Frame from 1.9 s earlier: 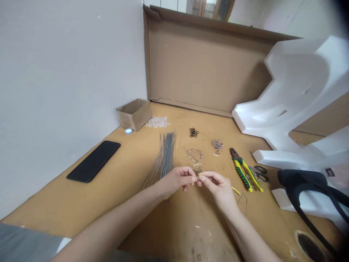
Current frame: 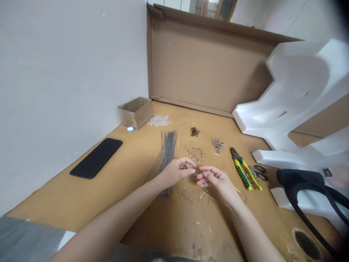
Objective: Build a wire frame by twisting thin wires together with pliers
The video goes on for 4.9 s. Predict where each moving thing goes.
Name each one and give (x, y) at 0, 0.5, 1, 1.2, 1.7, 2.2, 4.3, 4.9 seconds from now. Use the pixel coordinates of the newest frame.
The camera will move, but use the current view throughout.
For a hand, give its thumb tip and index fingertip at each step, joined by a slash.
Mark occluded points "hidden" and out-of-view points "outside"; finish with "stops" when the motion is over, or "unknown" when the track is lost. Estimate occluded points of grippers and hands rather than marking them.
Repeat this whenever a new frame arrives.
looped thin wire frame: (191, 187) (190, 187) (190, 187) (191, 188) (191, 188) (190, 189) (168, 170) (165, 180)
left hand: (197, 172)/(196, 167) (195, 173)/(194, 175) (194, 174)/(193, 175) (193, 174)/(193, 175) (193, 178)/(196, 179) (194, 179)/(195, 179) (172, 153)/(171, 153) (175, 162)/(176, 161)
right hand: (204, 173)/(200, 170) (205, 171)/(201, 178) (203, 178)/(200, 177) (201, 183)/(201, 183) (199, 180)/(198, 183) (200, 179)/(197, 182) unknown

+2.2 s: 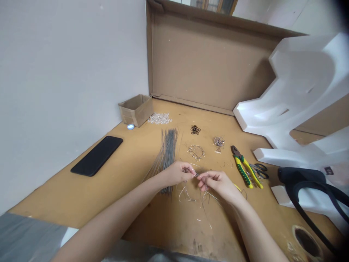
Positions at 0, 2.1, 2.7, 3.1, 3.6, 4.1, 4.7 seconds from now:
looped thin wire frame: (191, 187) (169, 168) (165, 178) (190, 195) (194, 196) (193, 194) (192, 197)
yellow-handled needle-nose pliers: (237, 188) (237, 188) (237, 188) (237, 188) (237, 188) (223, 185) (220, 187)
left hand: (195, 177)/(196, 177) (173, 151)/(172, 151) (176, 160)/(177, 159) (194, 185)/(191, 185) (197, 172)/(197, 164) (194, 164)/(190, 168) (194, 165)/(191, 168)

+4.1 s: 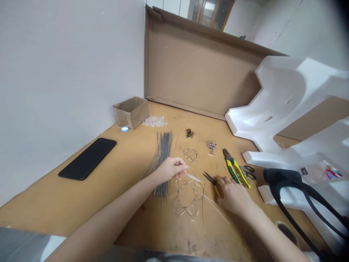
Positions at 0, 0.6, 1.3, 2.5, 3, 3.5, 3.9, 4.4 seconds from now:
left hand: (189, 167)/(185, 170) (189, 167)/(186, 170) (191, 172)/(187, 175) (194, 185)/(193, 185) (192, 174)/(195, 176) (191, 170)/(189, 173) (192, 173)/(189, 175) (192, 173)/(190, 175)
right hand: (221, 194)/(216, 179) (215, 193)/(216, 196) (210, 192)/(219, 196) (213, 187)/(219, 198) (218, 181)/(223, 194) (210, 191)/(219, 197) stops

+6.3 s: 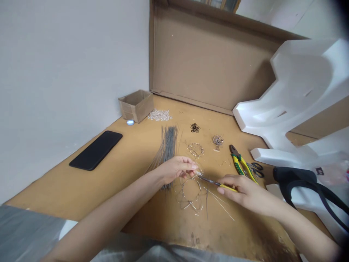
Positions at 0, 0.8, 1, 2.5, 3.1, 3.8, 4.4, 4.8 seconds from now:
left hand: (198, 168)/(196, 170) (199, 172)/(195, 174) (201, 174)/(196, 175) (197, 173)/(196, 176) (196, 174)/(196, 176) (196, 174)/(195, 177) (197, 172)/(195, 174) (199, 172)/(197, 173)
right hand: (220, 189)/(218, 191) (216, 188)/(225, 197) (217, 188)/(225, 199) (227, 190)/(233, 191) (228, 191)/(234, 193) (229, 191)/(233, 192) (229, 190)/(230, 191) (221, 184)/(222, 178)

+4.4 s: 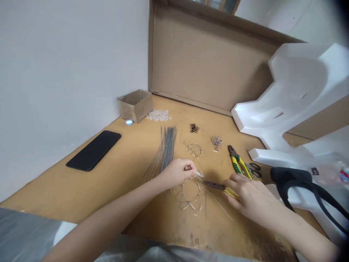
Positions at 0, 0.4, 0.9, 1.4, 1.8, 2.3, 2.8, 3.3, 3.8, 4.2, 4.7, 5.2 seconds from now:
looped thin wire frame: (190, 194) (191, 192) (192, 194) (193, 193) (193, 194) (192, 193) (191, 193) (192, 191) (193, 190) (192, 189) (193, 189) (195, 185)
yellow-handled needle-nose pliers: (225, 188) (221, 182) (239, 185) stops
left hand: (196, 172)/(194, 175) (198, 173)/(197, 174) (198, 177)/(196, 179) (195, 175)/(196, 171) (191, 181)/(193, 178) (189, 184)/(192, 174) (188, 178)/(189, 179) (192, 177)/(192, 178) (194, 178)/(194, 180) (193, 177)/(193, 180) (196, 178)/(194, 180) (197, 174)/(196, 170)
right hand: (228, 190)/(229, 191) (220, 184)/(221, 178) (202, 171)/(200, 169) (206, 169)/(206, 172) (205, 168)/(205, 171) (206, 168)/(205, 170) (206, 167)/(205, 170) (207, 167)/(206, 169) (208, 167)/(207, 169) (204, 173)/(202, 176) (204, 172)/(202, 175) (208, 168)/(206, 170)

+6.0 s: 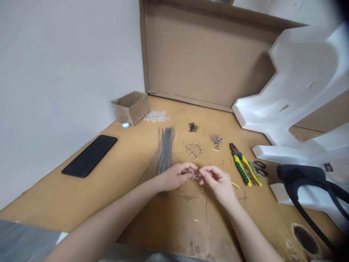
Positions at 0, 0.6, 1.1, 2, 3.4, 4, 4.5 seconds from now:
right hand: (201, 172)/(200, 174) (204, 171)/(203, 172) (211, 168)/(210, 167) (211, 173)/(209, 172) (201, 177)/(197, 175) stops

